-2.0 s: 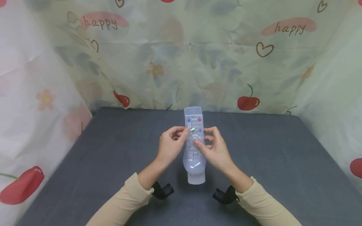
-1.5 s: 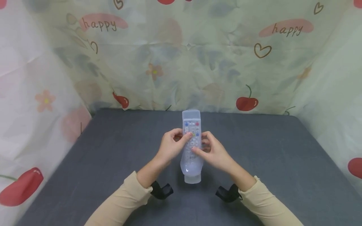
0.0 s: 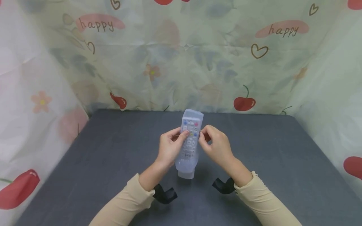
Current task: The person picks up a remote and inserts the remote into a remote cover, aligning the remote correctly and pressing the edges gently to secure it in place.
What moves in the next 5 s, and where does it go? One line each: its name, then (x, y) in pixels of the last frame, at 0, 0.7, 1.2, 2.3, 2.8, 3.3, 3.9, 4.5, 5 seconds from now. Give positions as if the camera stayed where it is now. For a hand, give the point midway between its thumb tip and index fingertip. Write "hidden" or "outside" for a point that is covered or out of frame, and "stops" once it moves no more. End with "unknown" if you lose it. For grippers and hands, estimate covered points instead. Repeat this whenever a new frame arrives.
translucent silicone remote cover: (189, 141) (193, 143) (196, 143) (194, 144) (195, 143) (194, 146) (192, 146) (190, 148) (190, 149)

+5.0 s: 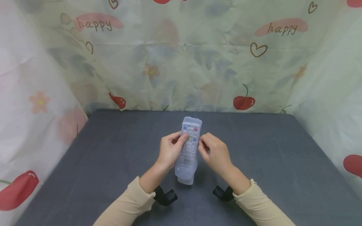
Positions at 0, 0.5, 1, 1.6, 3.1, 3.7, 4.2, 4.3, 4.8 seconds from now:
right hand: (199, 142) (196, 137) (191, 139) (194, 139) (194, 137) (197, 136) (201, 135) (202, 136) (201, 139)

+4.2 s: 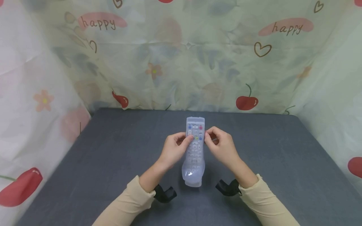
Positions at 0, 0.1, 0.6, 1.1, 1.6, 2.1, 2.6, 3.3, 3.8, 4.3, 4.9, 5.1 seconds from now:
left hand: (193, 135) (193, 134) (190, 132) (190, 130) (192, 131) (187, 130) (186, 133) (188, 135) (191, 134) stops
right hand: (204, 135) (204, 136) (203, 139) (201, 136) (197, 139) (197, 138) (197, 139) (199, 135) (196, 138) (196, 138) (202, 137) (202, 138)

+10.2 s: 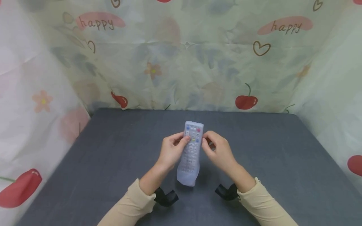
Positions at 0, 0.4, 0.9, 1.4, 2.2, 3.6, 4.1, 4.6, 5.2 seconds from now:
white remote control: (190, 153) (189, 152) (191, 152) (192, 150) (195, 150) (194, 150) (192, 150) (190, 146) (189, 144)
translucent silicone remote cover: (190, 153) (189, 151) (191, 151) (192, 149) (195, 149) (194, 150) (192, 150) (190, 146) (189, 144)
right hand: (202, 140) (201, 141) (200, 138) (195, 139) (197, 138) (197, 136) (194, 137) (194, 144) (194, 152)

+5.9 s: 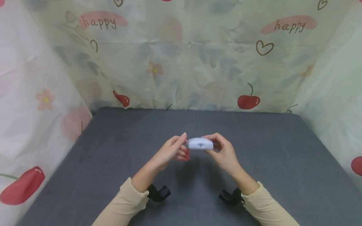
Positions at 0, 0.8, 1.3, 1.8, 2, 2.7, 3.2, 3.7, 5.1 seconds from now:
white remote control: (200, 144) (196, 157) (196, 157) (193, 158) (193, 158) (193, 166) (191, 166) (193, 168) (197, 166)
translucent silicone remote cover: (200, 145) (196, 162) (196, 162) (193, 162) (193, 162) (194, 170) (191, 171) (193, 172) (197, 169)
left hand: (187, 137) (188, 139) (188, 138) (188, 131) (188, 131) (192, 137) (191, 138) (193, 138) (198, 137)
right hand: (202, 143) (204, 141) (201, 140) (199, 142) (199, 141) (199, 145) (198, 146) (201, 140) (206, 136)

